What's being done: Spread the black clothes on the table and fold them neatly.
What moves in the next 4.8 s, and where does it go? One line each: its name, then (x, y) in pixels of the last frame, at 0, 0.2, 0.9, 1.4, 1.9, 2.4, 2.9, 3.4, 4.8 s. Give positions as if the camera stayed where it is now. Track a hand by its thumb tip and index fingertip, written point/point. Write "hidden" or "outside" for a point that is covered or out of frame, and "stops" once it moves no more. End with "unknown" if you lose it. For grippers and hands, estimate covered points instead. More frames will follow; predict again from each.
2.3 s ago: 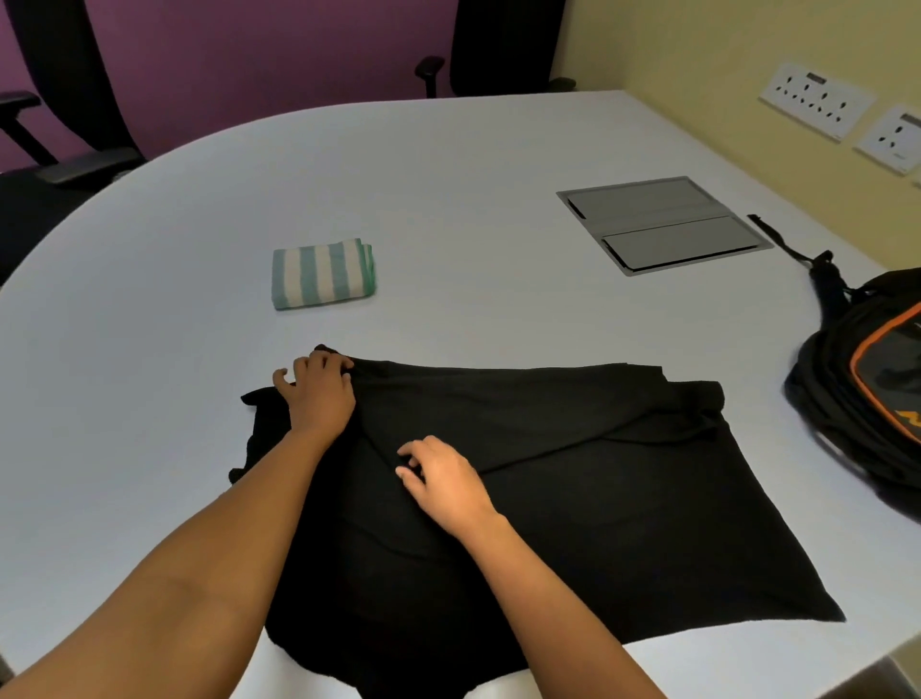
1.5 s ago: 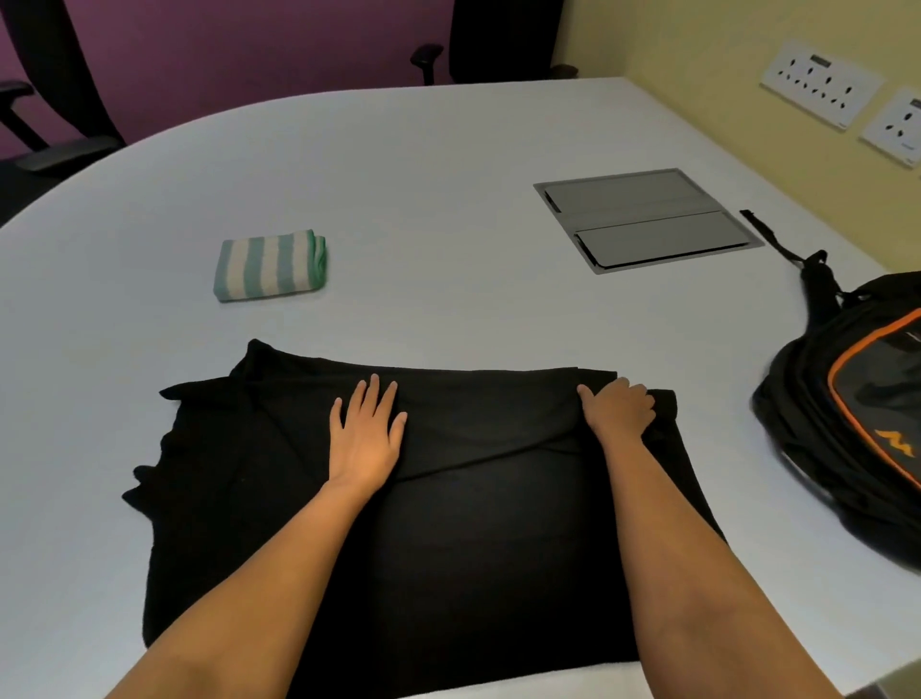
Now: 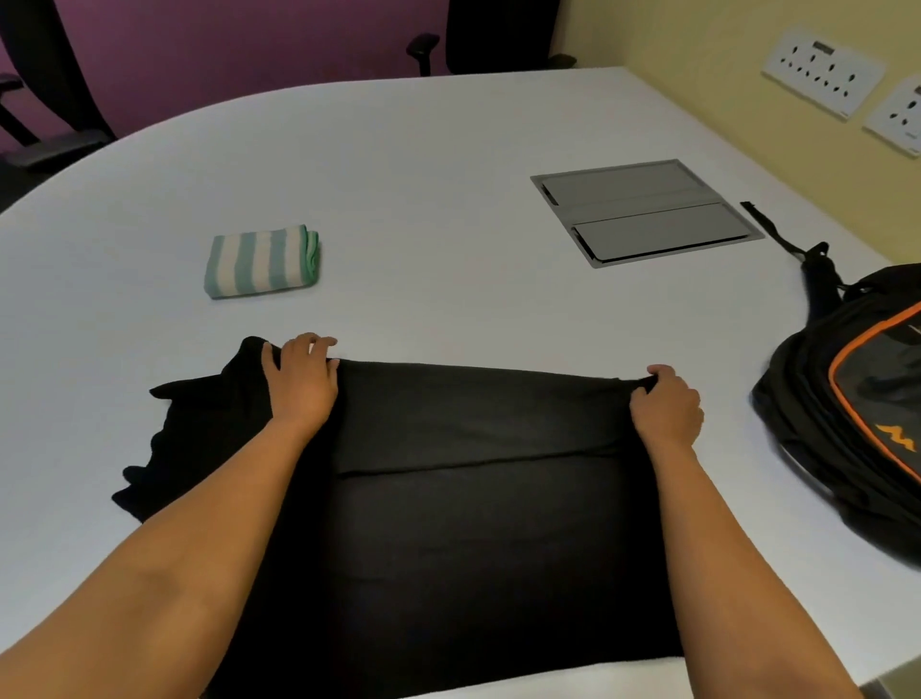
black long-sleeved shirt: (432, 512) (430, 511) (427, 519) (423, 538) (426, 560) (444, 582) (442, 568) (433, 568) (425, 477)
left hand: (329, 358)/(327, 343) (369, 375)/(359, 348) (350, 469)/(329, 429) (321, 597)/(302, 543) (211, 694)/outside outside (175, 652)/(122, 675) outside/(86, 698) (215, 434)/(186, 440)
right hand: (649, 389)/(657, 367) (578, 384)/(599, 353) (583, 477)/(603, 435) (668, 616)/(701, 574) (723, 658)/(774, 649) (777, 651)/(792, 658) (741, 599)/(768, 605) (766, 606)/(784, 614) (700, 438)/(694, 433)

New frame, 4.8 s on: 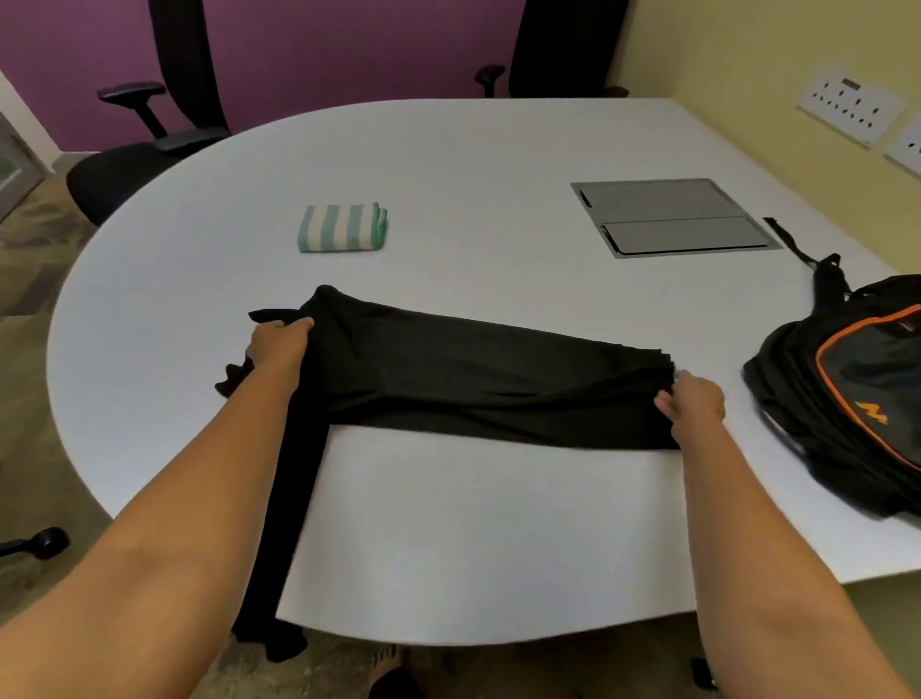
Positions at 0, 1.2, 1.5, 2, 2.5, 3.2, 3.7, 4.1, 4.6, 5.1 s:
black long-sleeved shirt: (453, 378) (439, 377) (433, 380) (433, 369) (431, 366) (437, 372) (447, 374) (452, 371) (457, 372) (448, 373)
left hand: (310, 319)/(286, 327) (382, 332)/(380, 329) (334, 383)/(361, 355) (377, 362)/(369, 342) (342, 333)/(341, 329) (411, 355)/(430, 343) (422, 330)/(424, 329) (452, 375)/(443, 350) (442, 368)/(438, 351) (419, 301)/(423, 297)
right hand: (680, 376)/(677, 378) (326, 417)/(334, 405) (415, 326)/(407, 337) (465, 342)/(487, 318) (531, 306)/(525, 297) (519, 339)/(511, 334) (562, 369)/(565, 365) (596, 373)/(611, 354) (645, 366)/(666, 360) (484, 290)/(493, 309)

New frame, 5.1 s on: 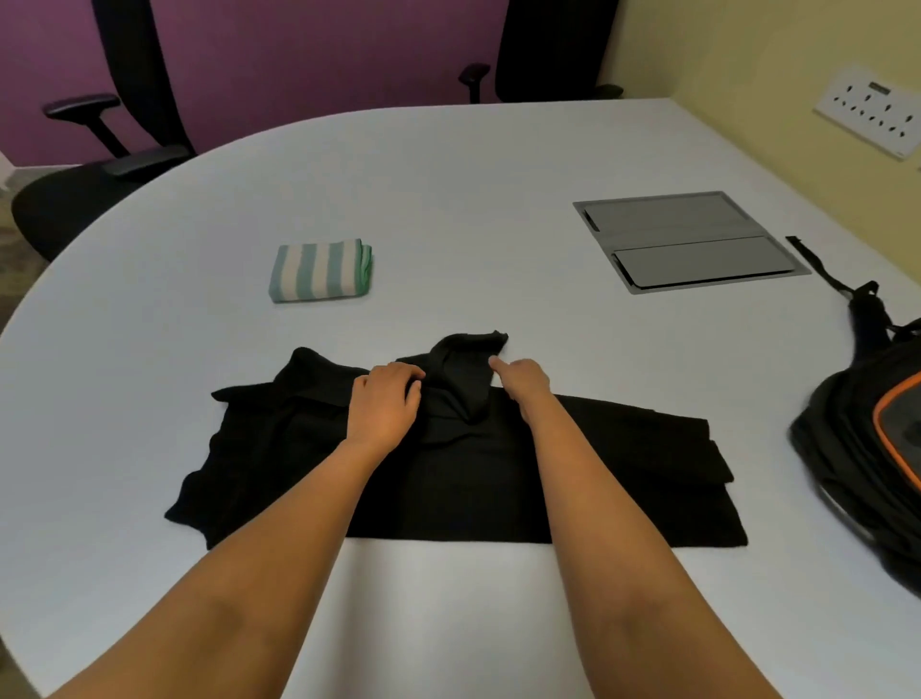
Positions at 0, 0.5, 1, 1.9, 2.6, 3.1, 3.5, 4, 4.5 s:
black long-sleeved shirt: (453, 458) (441, 450) (464, 457) (466, 487) (464, 474) (453, 465) (453, 464) (457, 468) (457, 473)
left hand: (416, 376)/(420, 367) (446, 299)/(445, 302) (496, 243)/(515, 251) (352, 403)/(375, 351) (412, 425)/(417, 408) (399, 404)/(406, 401) (401, 420)/(401, 402) (334, 465)/(326, 453) (306, 478)/(303, 468)
right hand: (492, 355)/(502, 373) (472, 330)/(460, 313) (529, 215)/(515, 233) (706, 244)/(720, 248) (709, 479)/(724, 455) (616, 446)/(617, 438) (600, 446)/(599, 415) (526, 456)/(531, 419) (377, 452)/(358, 425)

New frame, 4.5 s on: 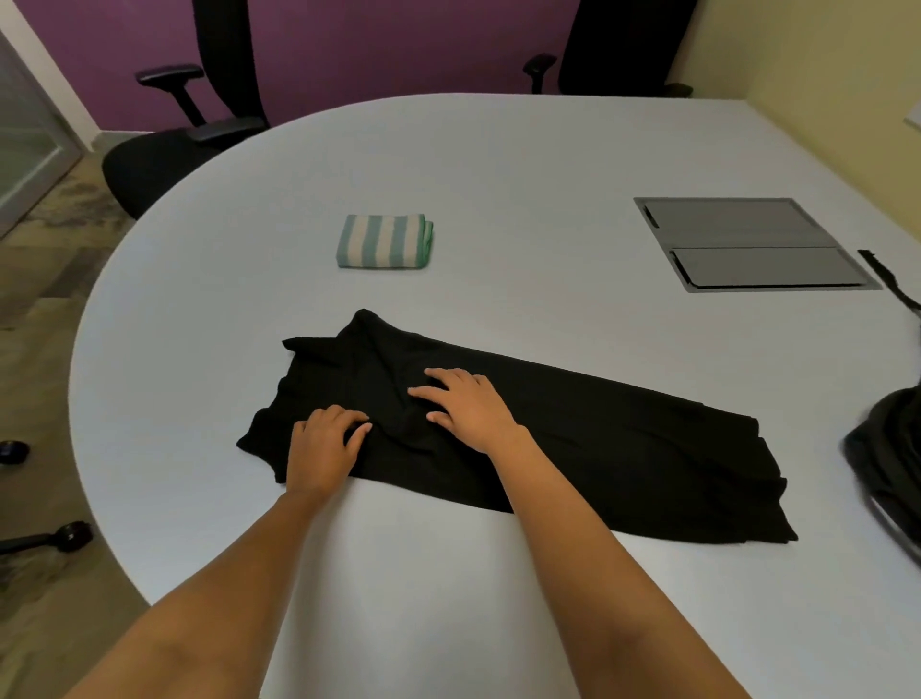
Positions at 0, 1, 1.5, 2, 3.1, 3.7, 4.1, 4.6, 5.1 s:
black long-sleeved shirt: (504, 440) (504, 433) (501, 429) (496, 428) (505, 428) (499, 424) (496, 425) (493, 426) (478, 424)
left hand: (364, 425)/(361, 417) (345, 390)/(341, 399) (406, 389)/(409, 381) (475, 410)/(465, 375) (499, 387)/(495, 375) (511, 390)/(503, 363) (523, 446)/(507, 403) (513, 448)/(501, 409) (488, 374)/(481, 354)
right hand: (431, 409)/(416, 383) (438, 368)/(438, 361) (484, 388)/(490, 357) (667, 447)/(685, 424) (746, 455)/(776, 452) (767, 472)/(776, 467) (750, 465)/(780, 472) (731, 457)/(739, 468) (654, 361)/(671, 352)

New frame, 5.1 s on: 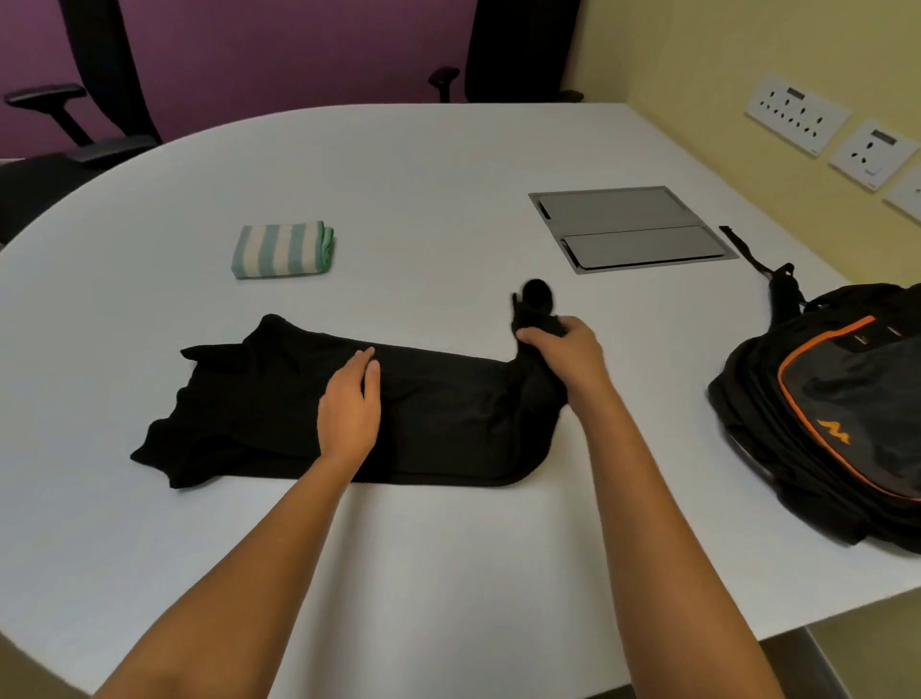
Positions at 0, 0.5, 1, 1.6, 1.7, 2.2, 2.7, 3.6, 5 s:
black long-sleeved shirt: (367, 411) (317, 409) (324, 407) (394, 389) (413, 384) (439, 380) (440, 381) (439, 368) (444, 350)
left hand: (372, 362)/(369, 345) (287, 332)/(309, 337) (352, 375)/(333, 358) (403, 393)/(381, 362) (416, 385)/(405, 351) (420, 376)/(394, 353) (442, 352)/(430, 342) (416, 301)/(420, 294) (438, 332)/(432, 311)
right hand: (518, 331)/(538, 323) (319, 375)/(337, 361) (397, 367)/(416, 342) (454, 378)/(481, 379) (476, 387)/(502, 395) (459, 379)/(487, 352) (474, 357)/(502, 352) (484, 311)/(489, 311) (462, 338)/(474, 315)

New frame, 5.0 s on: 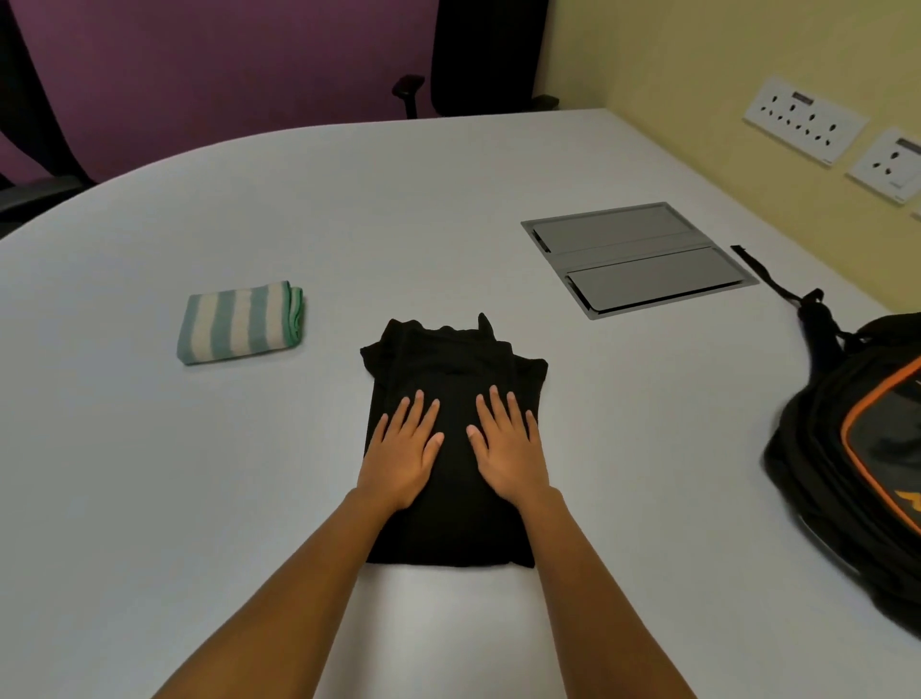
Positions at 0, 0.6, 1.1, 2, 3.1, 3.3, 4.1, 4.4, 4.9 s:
black long-sleeved shirt: (453, 444) (453, 458) (472, 622) (467, 491) (478, 506) (482, 509) (463, 489) (453, 448) (447, 424)
left hand: (445, 428)/(433, 394) (403, 557)/(434, 507) (416, 629)/(440, 605) (402, 421)/(405, 402) (451, 458)/(438, 421) (453, 464)/(438, 425) (445, 442)/(446, 403) (435, 400)/(436, 368) (430, 377)/(431, 352)
right hand: (473, 426)/(483, 392) (484, 559)/(454, 502) (537, 645)/(501, 605) (508, 420)/(498, 407) (484, 477)/(476, 444) (485, 479)/(510, 458) (465, 444)/(473, 411) (453, 404)/(461, 376) (449, 381)/(457, 356)

